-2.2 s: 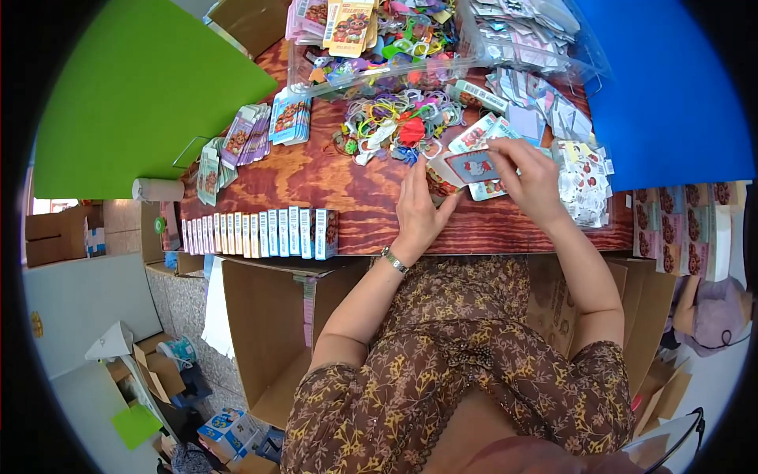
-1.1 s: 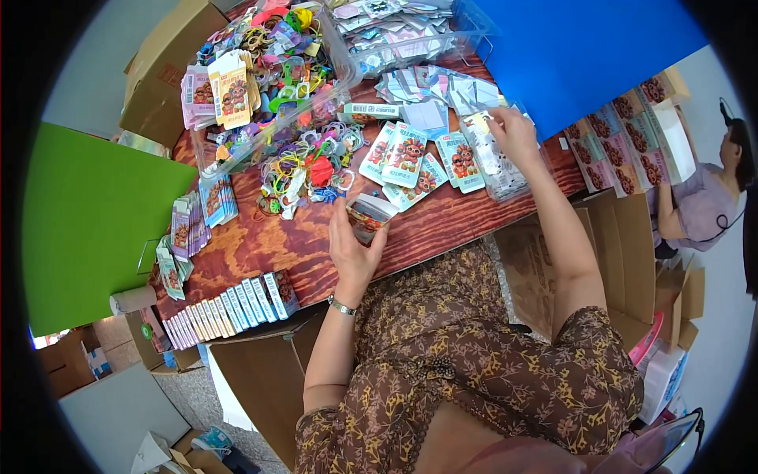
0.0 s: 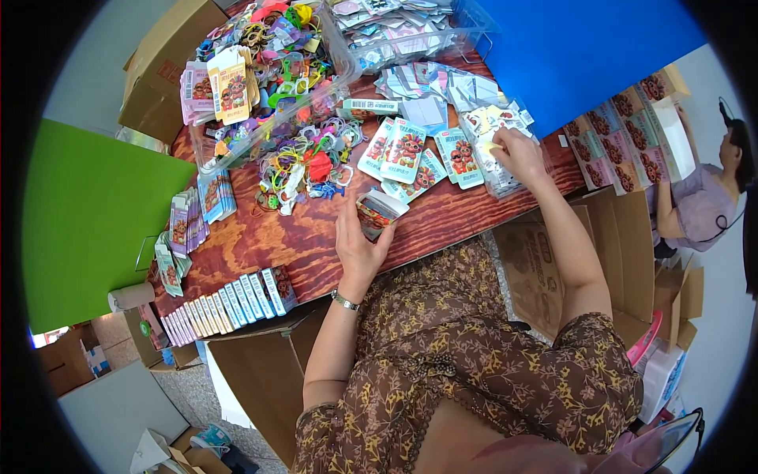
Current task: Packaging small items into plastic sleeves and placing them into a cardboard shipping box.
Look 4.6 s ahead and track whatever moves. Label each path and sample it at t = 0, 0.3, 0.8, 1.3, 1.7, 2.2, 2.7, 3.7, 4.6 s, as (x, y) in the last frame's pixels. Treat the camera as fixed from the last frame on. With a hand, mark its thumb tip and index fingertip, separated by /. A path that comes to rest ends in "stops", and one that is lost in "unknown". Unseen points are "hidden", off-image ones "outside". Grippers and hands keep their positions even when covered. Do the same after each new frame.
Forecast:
teal cartoon-printed small box: (379, 212) (378, 212) (378, 213) (378, 209) (357, 208) (345, 224) (333, 212) (322, 225) (340, 231)
pale yellow sticker: (488, 145) (502, 133) (511, 124) (371, 204) hidden hidden hidden hidden hidden
small purple-blue trinket: hidden hidden hidden hidden hidden (328, 101) (322, 193) hidden hidden
left hand: (389, 224)/(350, 192) (390, 224)/(350, 193) (389, 223)/(349, 194) (389, 219)/(350, 192) (367, 224)/(324, 202) (357, 235)/(311, 219) (346, 227)/(300, 214) (346, 227)/(296, 219) (333, 242)/(328, 230)
right hand: (493, 149)/(500, 142) (504, 136)/(509, 134) (509, 127)/(508, 119) (386, 206)/(380, 199) (358, 152)/(352, 146) (337, 132)/(332, 119) (326, 183)/(318, 175) (329, 216)/(319, 206) (359, 230)/(352, 224)

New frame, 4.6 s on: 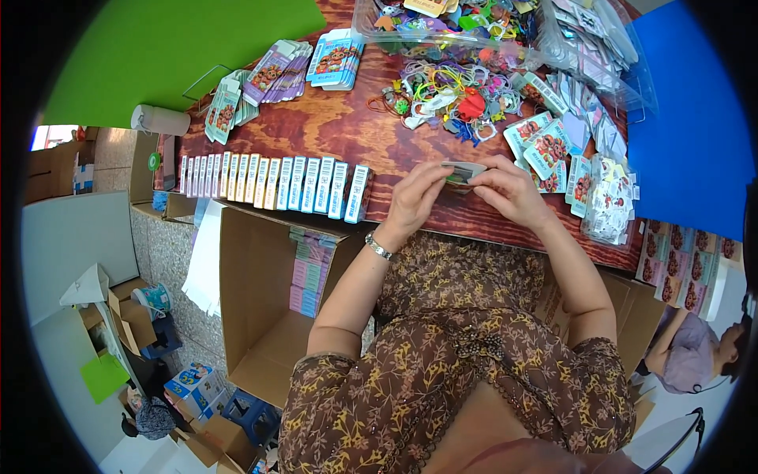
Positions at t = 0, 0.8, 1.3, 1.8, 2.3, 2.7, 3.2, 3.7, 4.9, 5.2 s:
teal cartoon-printed small box: (459, 178) (452, 176) (449, 178) (461, 178) (451, 179) (434, 155) (408, 165) stops
teal cartoon-printed small box: (548, 148) (548, 148) (548, 148) (548, 148) (548, 148) (548, 148) (558, 144) (489, 180) (484, 182) (480, 188)
lavender sleeved card: (576, 130) (576, 130) (576, 130) (576, 130) (576, 130) (576, 130) (576, 130) (571, 122) (494, 176) (484, 181)
left hand: (444, 183)/(451, 169) (450, 183)/(436, 159) (447, 188)/(442, 164) (448, 183)/(449, 168) (448, 185)/(450, 173) (445, 180)/(445, 154) (479, 187)/(477, 148) (489, 200)/(475, 160) (482, 199)/(465, 160) (477, 203)/(458, 164)
right hand: (479, 189)/(477, 180) (471, 185)/(460, 174) (470, 193)/(455, 179) (474, 193)/(464, 181) (470, 191)/(464, 174) (451, 167)/(449, 143) (553, 166)/(551, 137) (557, 131)/(566, 114) (512, 195)/(510, 173) (496, 198)/(497, 184)

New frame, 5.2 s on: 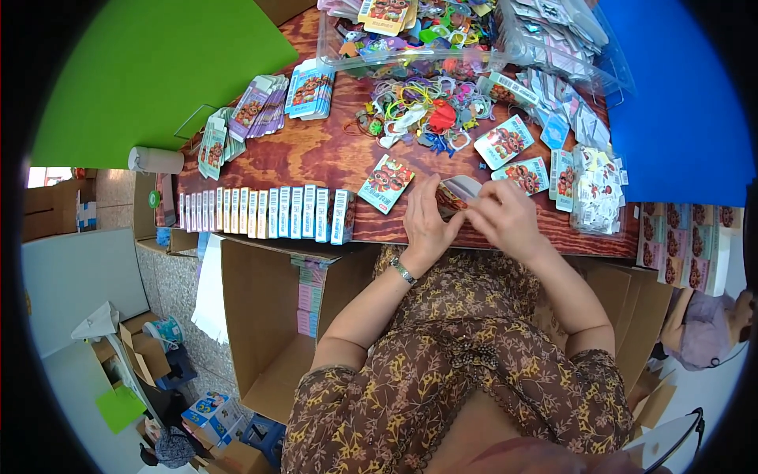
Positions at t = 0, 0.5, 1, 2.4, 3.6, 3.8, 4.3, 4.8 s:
teal cartoon-printed small box: (455, 197) (447, 201) (444, 188) (439, 181) (444, 196) stops
dark blue plastic trinket: (437, 143) (437, 143) (464, 150) (436, 177) (446, 198) stops
left hand: (460, 212)/(434, 176) (457, 213)/(423, 182) (453, 205)/(418, 175) (455, 196)/(414, 163) (455, 207)/(432, 173) stops
right hand: (474, 205)/(473, 190) (456, 148)/(454, 139) (487, 150)/(481, 139) (465, 197)/(453, 182) (592, 169)/(599, 171) (605, 190)/(605, 192) (605, 190)/(612, 185) (606, 179)/(608, 179)

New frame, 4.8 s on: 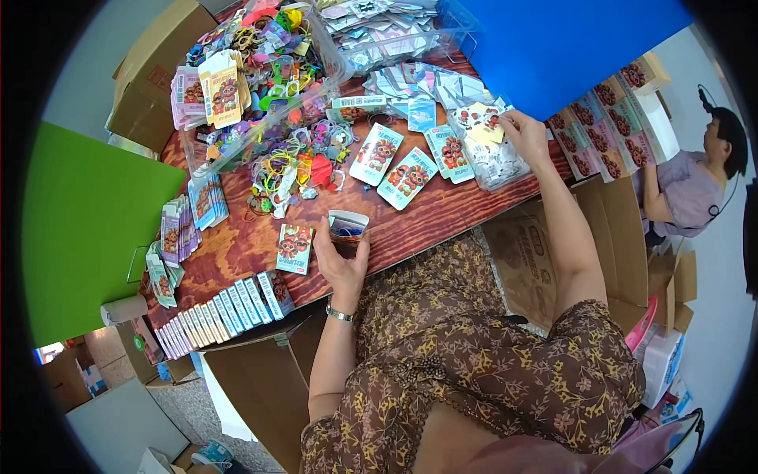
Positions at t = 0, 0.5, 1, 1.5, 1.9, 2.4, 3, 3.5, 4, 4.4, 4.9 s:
teal cartoon-printed small box: (346, 230) (347, 230) (348, 230) (349, 228) (356, 215) (344, 227) (345, 226) (344, 233) (339, 241) stops
white cartoon sticker: hidden hidden hidden (519, 137) (435, 150) hidden hidden hidden hidden hidden hidden
left hand: (364, 235)/(324, 218) (364, 234)/(323, 217) (365, 234)/(324, 217) (366, 232)/(325, 215) (369, 229)/(333, 210) (370, 229)/(319, 217) (364, 237)/(334, 224) (347, 245)/(344, 233) (350, 245)/(329, 235) (351, 244)/(330, 233) (354, 247)/(345, 239)
right hand: (498, 125)/(501, 124) (517, 141)/(520, 131) (512, 147)/(515, 136) (521, 135)/(524, 131) (436, 146)/(433, 142) (348, 218)/(331, 200) (367, 228)/(357, 215) (361, 207)/(354, 210) (359, 228)/(343, 223) (370, 240)/(345, 235) (372, 240)/(349, 235)

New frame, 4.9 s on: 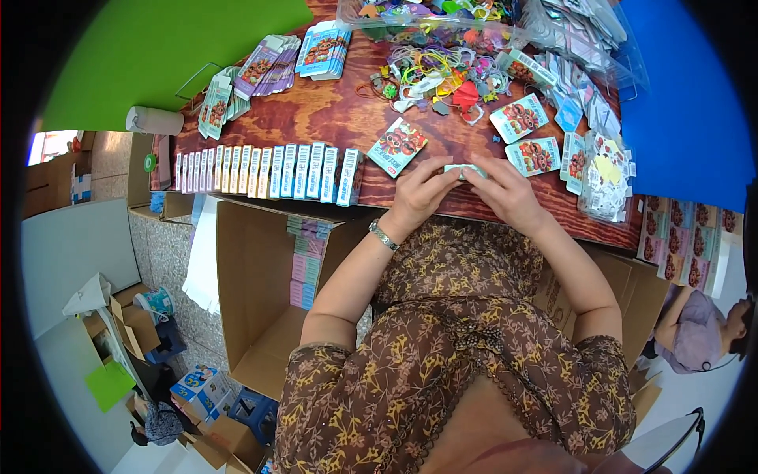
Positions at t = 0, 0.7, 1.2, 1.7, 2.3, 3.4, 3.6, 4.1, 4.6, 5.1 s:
teal cartoon-printed small box: (464, 173) (391, 147) stops
teal cartoon-printed small box: (533, 156) (544, 155) (493, 169) (474, 171) (478, 159) (476, 172) (477, 173) (485, 164) (488, 171) (488, 163)
pink sleeved card: hidden hidden hidden hidden (547, 136) (483, 176) (482, 176) (486, 163) (489, 163) (492, 163)
left hand: (457, 183)/(458, 171) (450, 175)/(456, 164) (505, 194)/(468, 138) (482, 183)/(461, 148) (484, 177)/(462, 135) (473, 178)/(468, 146) (475, 181)/(471, 148) (476, 180)/(470, 140) (479, 182)/(479, 153) (483, 176)/(472, 142)
right hand: (478, 188)/(467, 170) (505, 170)/(497, 139) (510, 174)/(507, 149) (552, 119)/(564, 100) (586, 139)/(582, 130) (503, 174)/(504, 164) (502, 178)/(505, 167) (499, 178)/(502, 161) (493, 173)/(504, 165) (521, 165)/(523, 158)

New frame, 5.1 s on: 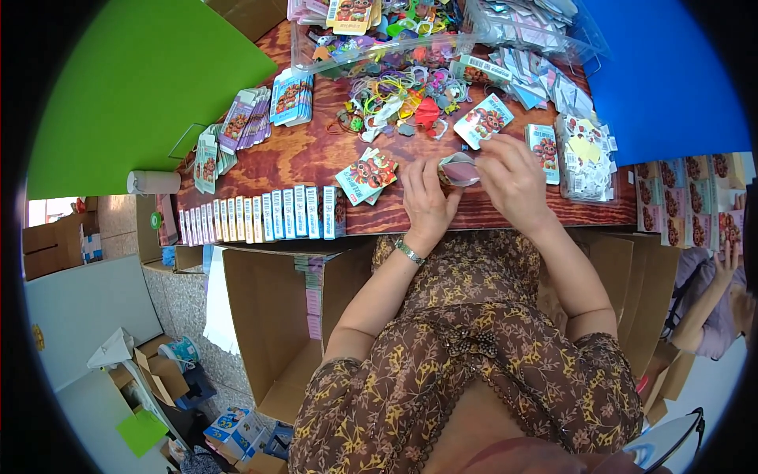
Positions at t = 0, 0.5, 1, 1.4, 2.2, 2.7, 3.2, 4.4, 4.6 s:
teal cartoon-printed small box: (455, 173) (442, 181) (441, 184) (440, 184) (439, 184) (454, 175) (444, 188) (439, 199) (439, 199)
pink sleeved card: (462, 172) (536, 74) stops
pale yellow sticker: (586, 150) (586, 150) (586, 150) (586, 148) (596, 179) (483, 169) hidden hidden hidden
red plastic trinket: (428, 111) (428, 111) (428, 111) (428, 111) (428, 111) (428, 111) (428, 111) (422, 148) (413, 82)
white plastic ring: (437, 129) (437, 129) (437, 129) (437, 129) (437, 129) (437, 129) (437, 129) (421, 158) (417, 156)
left hand: (456, 187)/(436, 157) (457, 192)/(430, 162) (459, 198)/(431, 165) (458, 195)/(430, 164) (457, 196)/(429, 163) (463, 190)/(441, 159) (455, 199)/(421, 167) (450, 210)/(416, 179) (450, 210)/(416, 180)
right hand: (484, 168)/(484, 161) (587, 113)/(590, 104) (587, 157)/(594, 147) (586, 157)/(595, 152) (582, 178)/(587, 178) (473, 174)/(474, 162) (447, 139)/(442, 132) (430, 140)/(424, 131) (420, 80)/(419, 75)

